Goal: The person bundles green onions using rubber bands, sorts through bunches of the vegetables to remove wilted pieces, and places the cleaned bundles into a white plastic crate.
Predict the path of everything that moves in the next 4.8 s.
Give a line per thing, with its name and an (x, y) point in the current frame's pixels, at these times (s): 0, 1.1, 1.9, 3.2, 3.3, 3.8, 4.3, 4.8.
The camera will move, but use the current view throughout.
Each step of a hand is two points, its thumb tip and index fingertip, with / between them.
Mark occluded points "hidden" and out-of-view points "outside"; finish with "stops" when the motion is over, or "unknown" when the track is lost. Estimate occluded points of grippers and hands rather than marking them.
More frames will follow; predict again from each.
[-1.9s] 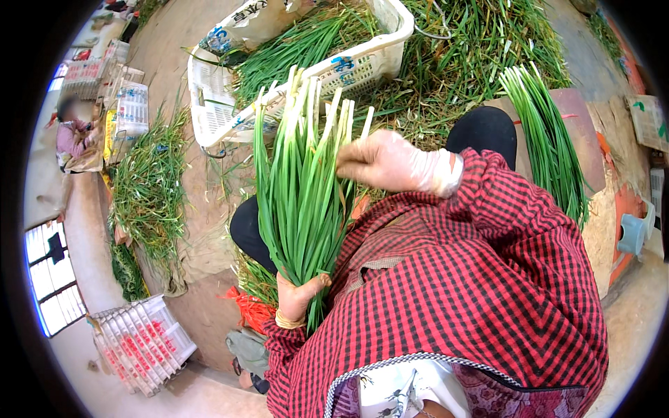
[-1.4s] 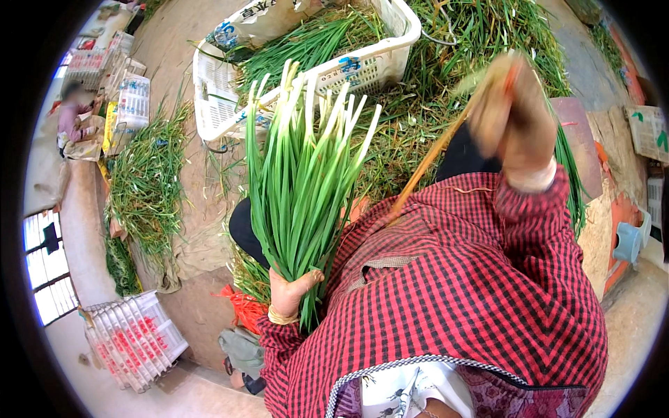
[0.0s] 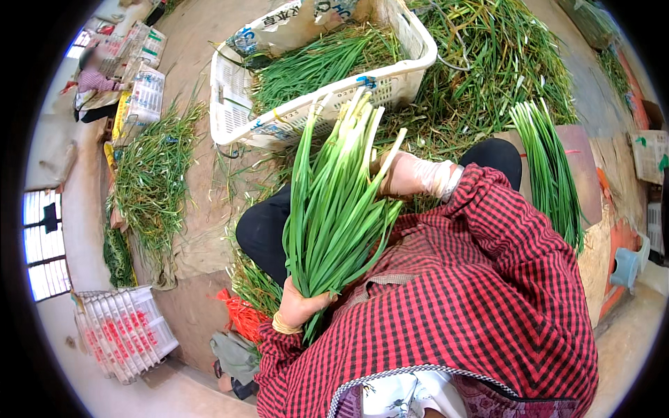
bunch of green onions: (332, 209) (343, 175) (335, 186) (326, 207) stops
left hand: (331, 293)/(329, 274) (336, 254)/(303, 220) (345, 270)/(350, 241) (327, 276)/(319, 256) (327, 275)/(318, 256) (322, 276)/(307, 246) (316, 266)/(294, 226) (304, 259)/(282, 219)
right hand: (372, 188)/(365, 173) (345, 209)/(331, 204) (415, 117)/(409, 113) (434, 68)/(426, 60) (428, 71)/(421, 63) (395, 125)/(393, 116) (350, 160)/(375, 136) (360, 159)/(364, 172)

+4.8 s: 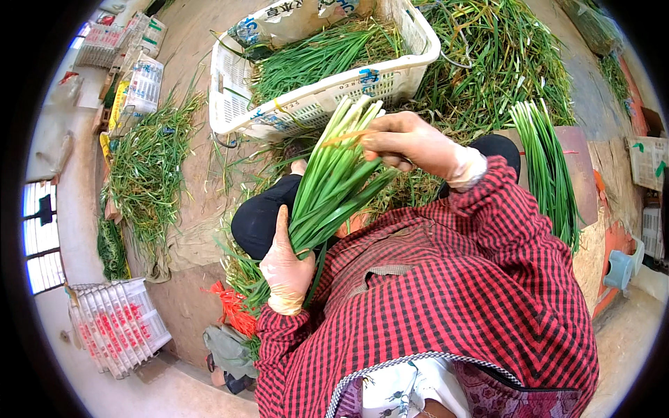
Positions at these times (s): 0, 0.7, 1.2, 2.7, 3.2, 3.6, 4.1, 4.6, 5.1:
bunch of green onions: (329, 193) (284, 190) (308, 192) (323, 178) (322, 178) (307, 188) (319, 189) (313, 188) (313, 192)
left hand: (301, 249)/(280, 206) (286, 253)/(268, 224) (317, 259)/(315, 233) (330, 257)/(327, 225) (324, 263)/(326, 224) (313, 270)/(315, 239) (318, 272)/(320, 242) (314, 275)/(319, 241) (318, 276)/(316, 257)
right hand: (364, 146)/(367, 159) (457, 143)/(448, 124) (342, 169)/(340, 156) (360, 133)/(358, 140) (392, 84)/(396, 84) (447, 77)/(446, 55) (365, 138)/(360, 132) (394, 134)/(386, 133) (391, 119)/(392, 107)

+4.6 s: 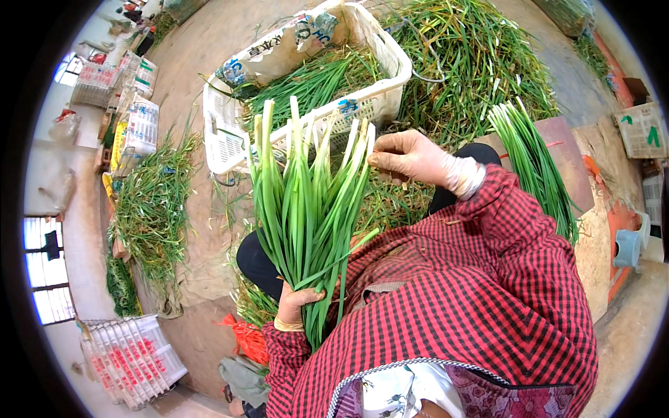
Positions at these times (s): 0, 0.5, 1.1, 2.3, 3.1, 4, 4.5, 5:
bunch of green onions: (308, 217) (309, 221) (334, 229) (397, 99) (376, 135) (376, 150) (371, 160) (351, 194)
left hand: (318, 297)/(319, 266) (321, 298)/(317, 280) (327, 303)/(327, 280) (305, 157)/(303, 140) (309, 147)/(282, 119) (294, 150)/(281, 140) (292, 144)/(297, 149) (275, 180)/(288, 150)
right hand: (373, 159)/(368, 159) (368, 147)/(369, 135) (394, 183)/(395, 175) (433, 138)/(394, 123) (391, 182)/(379, 164) (404, 188)/(381, 165) (397, 195)/(378, 175) (379, 225)/(357, 195)

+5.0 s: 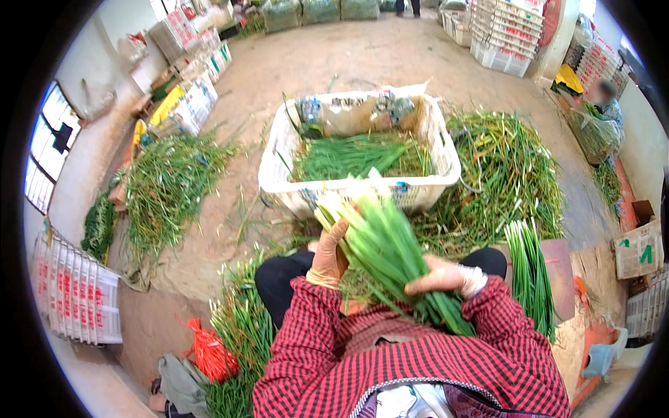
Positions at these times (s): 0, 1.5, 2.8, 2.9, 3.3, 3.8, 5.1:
bunch of green onions: (392, 256) (404, 293) (300, 237) (285, 249) (286, 264) (291, 274) (292, 281)
left hand: (339, 220)/(350, 202) (380, 235)/(385, 209) (193, 192)/(198, 189) (193, 202)/(198, 197) (164, 256)/(167, 245) (165, 281)/(164, 274) (179, 289)/(181, 282)
right hand: (407, 287)/(393, 260) (364, 255)/(352, 216) (448, 217)/(448, 216) (431, 205)/(429, 201) (391, 291)/(396, 287) (409, 239)/(400, 239) (352, 283)/(349, 275)

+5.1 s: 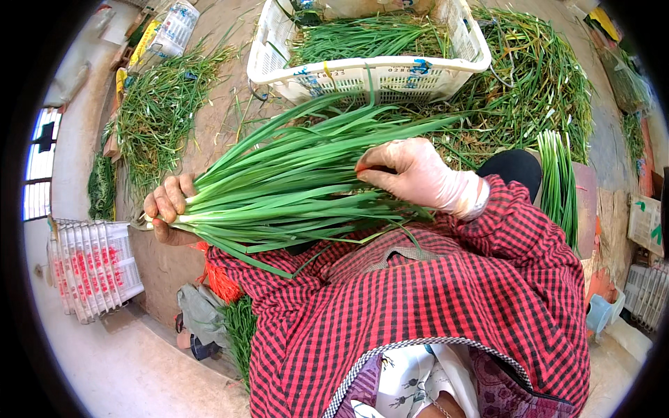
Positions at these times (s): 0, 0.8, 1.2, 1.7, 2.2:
bunch of green onions: (287, 183) (269, 152) (294, 143) (282, 151) (295, 159)
left hand: (155, 226)/(153, 216) (156, 160)/(164, 148) (200, 211)/(210, 199) (203, 218)/(210, 205) (189, 211)/(197, 194)
right hand: (364, 179)/(360, 169) (499, 83)/(494, 59) (424, 101)/(419, 90) (360, 227)/(345, 208) (377, 226)/(365, 191)

